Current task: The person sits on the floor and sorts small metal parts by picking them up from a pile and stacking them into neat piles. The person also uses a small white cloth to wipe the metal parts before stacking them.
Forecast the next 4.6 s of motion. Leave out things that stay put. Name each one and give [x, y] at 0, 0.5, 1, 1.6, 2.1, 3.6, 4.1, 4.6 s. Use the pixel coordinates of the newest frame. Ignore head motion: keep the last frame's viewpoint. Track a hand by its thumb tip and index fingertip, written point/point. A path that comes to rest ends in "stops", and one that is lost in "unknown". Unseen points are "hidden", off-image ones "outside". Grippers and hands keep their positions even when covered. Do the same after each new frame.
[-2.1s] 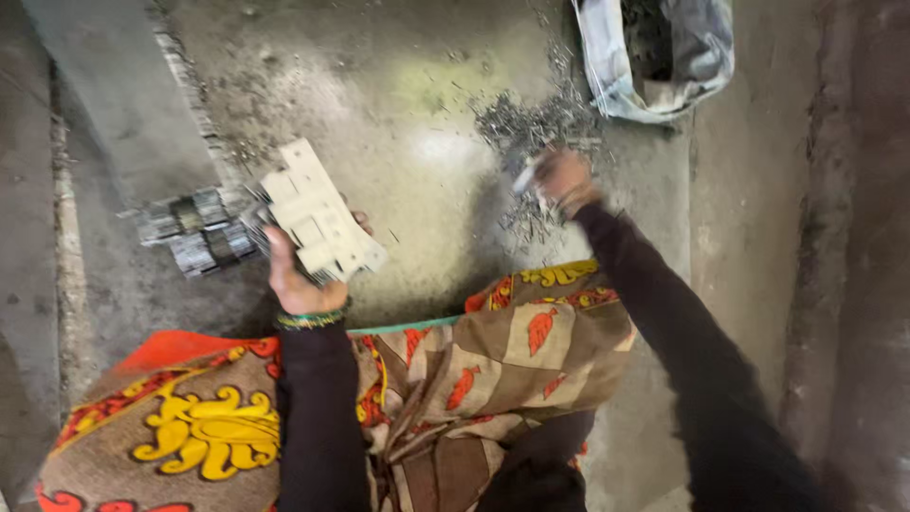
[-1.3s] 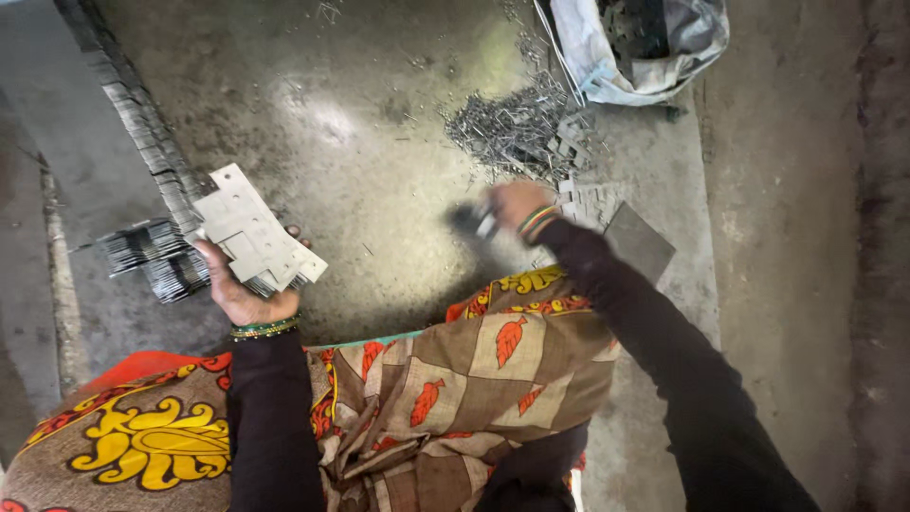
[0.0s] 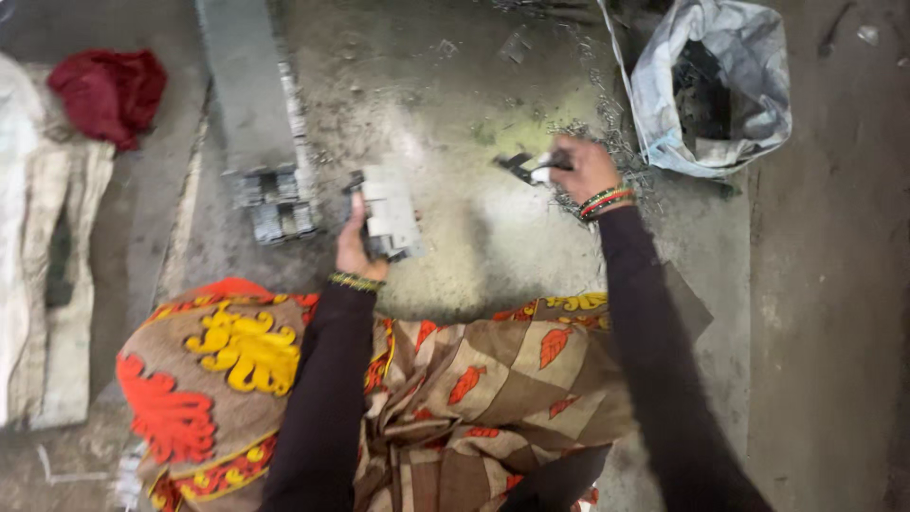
stack of notched metal plates: [387, 213] [376, 221] [410, 219] [429, 229] [423, 225] outside outside outside
single notched metal plate: [526, 168] [374, 218] hidden hidden hidden hidden hidden hidden
left hand: [352, 196]/[386, 185] [359, 207]/[369, 193] [374, 216]/[413, 204] [423, 258]/[403, 203] [420, 258]/[399, 193] unknown
right hand: [547, 173]/[551, 158] [389, 189]/[380, 171] [415, 258]/[430, 198] [433, 258]/[466, 201] [420, 258]/[449, 199] [233, 16]/outside unknown

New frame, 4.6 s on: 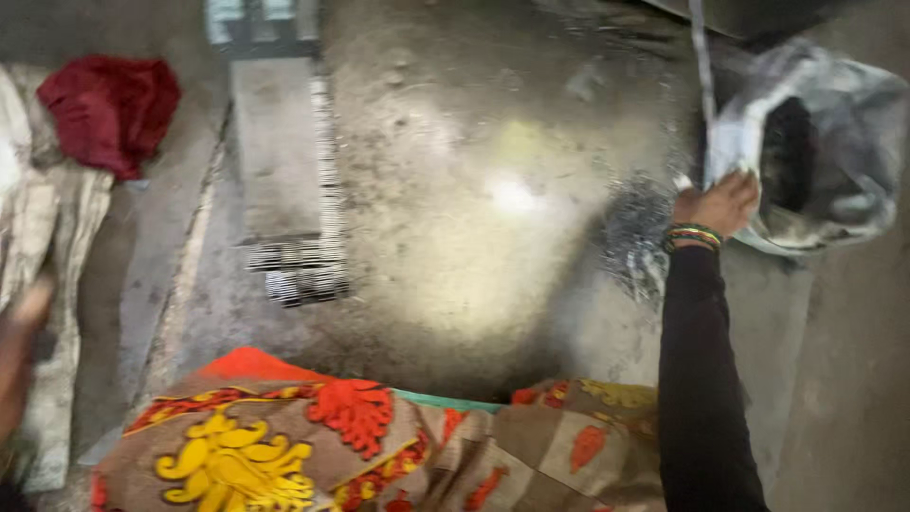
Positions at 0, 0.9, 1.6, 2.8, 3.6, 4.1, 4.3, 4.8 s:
long thin metal rod: [704, 78] [603, 167] hidden hidden [608, 104] outside outside [606, 93]
pile of loose notched metal plates: hidden hidden hidden [613, 25] [646, 108] [649, 35] [649, 35] [599, 131]
left hand: [90, 294]/[27, 246] [431, 261]/[424, 235] [430, 283]/[423, 252] [428, 277]/[426, 247] [433, 263]/[428, 234] [434, 259]/[428, 230] [430, 267]/[425, 238] [433, 258]/[430, 230]
right hand: [680, 186]/[729, 168] [587, 267]/[582, 253] outside outside [567, 298]/[576, 272] outside outside [590, 275]/[595, 245]

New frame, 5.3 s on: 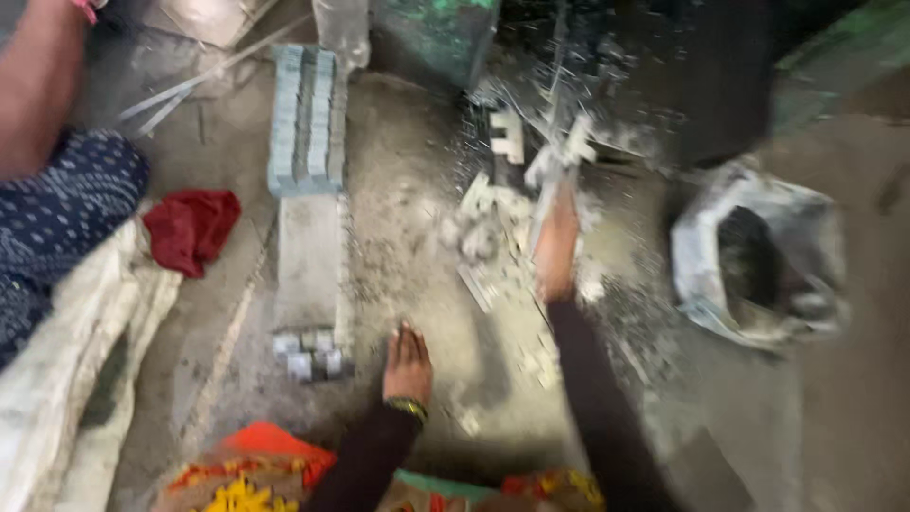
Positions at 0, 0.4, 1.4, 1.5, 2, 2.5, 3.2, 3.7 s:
long thin metal rod: [556, 92] [574, 110] [609, 145] [645, 76] [667, 135] [596, 393] [648, 98] [607, 74]
pile of loose notched metal plates: [509, 213] [512, 256] [521, 253] [531, 255] [523, 245] [528, 272] [528, 249] [515, 254]
left hand: [419, 364]/[416, 333] [419, 377]/[412, 352] [424, 361]/[421, 330] stops
right hand: [556, 210]/[560, 191] outside [597, 262]/[612, 242] [650, 138]/[662, 123] [648, 261]/[659, 243] outside [632, 170]/[630, 160] [587, 121]/[602, 96]

